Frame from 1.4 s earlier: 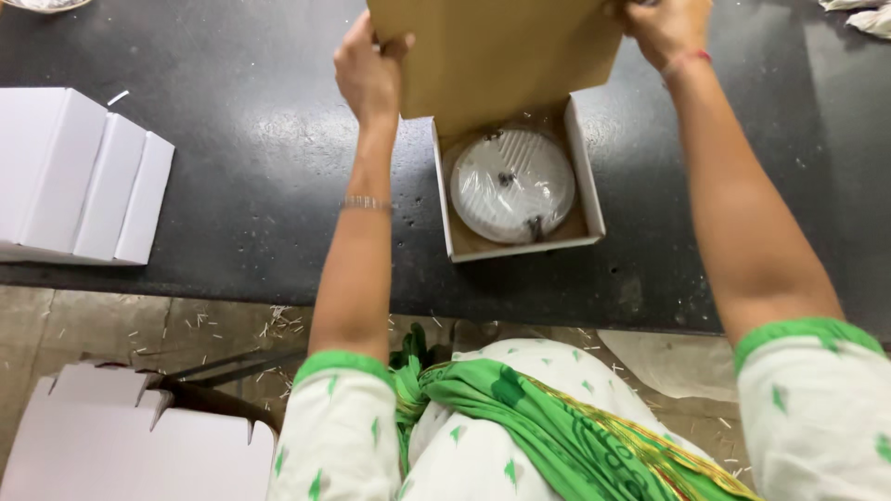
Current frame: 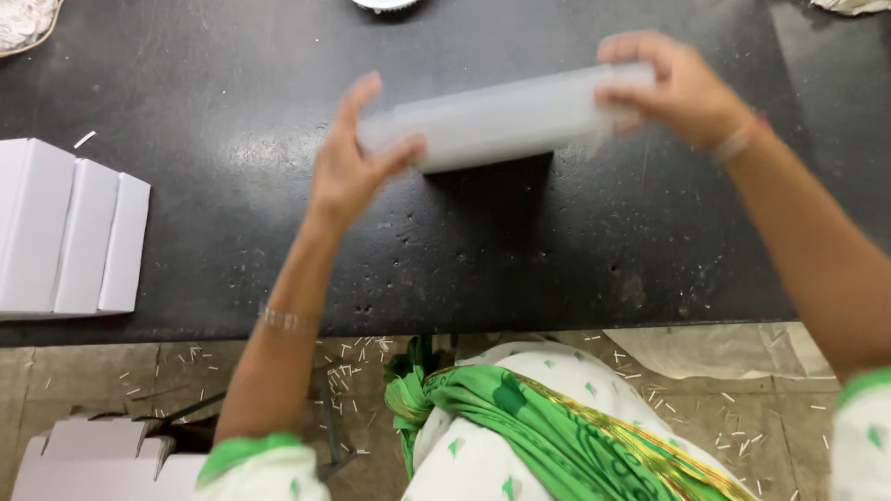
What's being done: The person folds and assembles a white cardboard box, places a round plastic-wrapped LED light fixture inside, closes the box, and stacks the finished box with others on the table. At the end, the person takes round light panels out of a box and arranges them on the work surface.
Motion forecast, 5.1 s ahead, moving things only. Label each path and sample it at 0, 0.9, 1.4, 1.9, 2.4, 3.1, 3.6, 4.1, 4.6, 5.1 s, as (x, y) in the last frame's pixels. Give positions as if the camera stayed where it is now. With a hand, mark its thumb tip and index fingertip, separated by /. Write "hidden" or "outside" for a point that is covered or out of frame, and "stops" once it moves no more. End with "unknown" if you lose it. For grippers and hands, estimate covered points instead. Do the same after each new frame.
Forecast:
white cardboard box: (498, 128) (484, 100) (493, 101) (505, 98) (535, 89) (544, 86) (523, 219) (414, 230) outside outside
left hand: (417, 153)/(369, 91) (380, 12)/(380, 24) (386, 11)/(386, 17) (407, 27)/(394, 13) (435, 69)/(424, 28) (452, 68)/(428, 32) (474, 293)/(479, 269) (344, 330)/(328, 325) outside (29, 245)/outside
right hand: (605, 96)/(602, 60) (596, 11)/(601, 19) (606, 20)/(600, 15) (624, 25)/outside (652, 67)/(679, 17) (619, 155)/(625, 152) (690, 209)/(644, 225) (547, 122)/(548, 105) (485, 115)/(489, 99) (597, 221)/(605, 217)

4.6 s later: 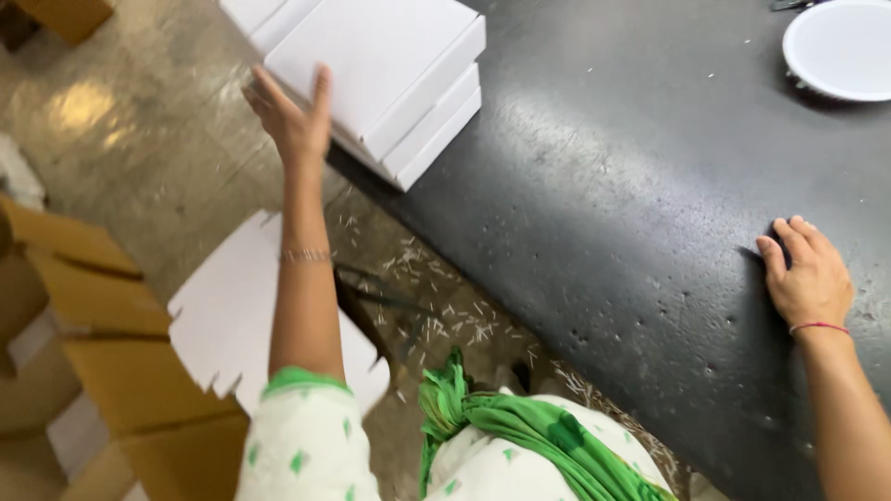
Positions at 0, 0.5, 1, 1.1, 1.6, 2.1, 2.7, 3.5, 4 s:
white cardboard box: (376, 63) (344, 46) (350, 58) (374, 53) stops
round white light panel: hidden hidden outside outside outside outside outside outside (842, 396)
left hand: (341, 69)/(273, 55) (388, 110)/(340, 49) (395, 119)/(370, 76) (489, 165)/(475, 127) (676, 244)/(655, 205) (692, 235)/(678, 202) (690, 236)/(676, 203) (755, 147)/(735, 125) (776, 51)/(760, 62)
right hand: (764, 243)/(779, 231) (794, 413)/(805, 416) outside (862, 486)/(878, 484) outside outside outside outside outside

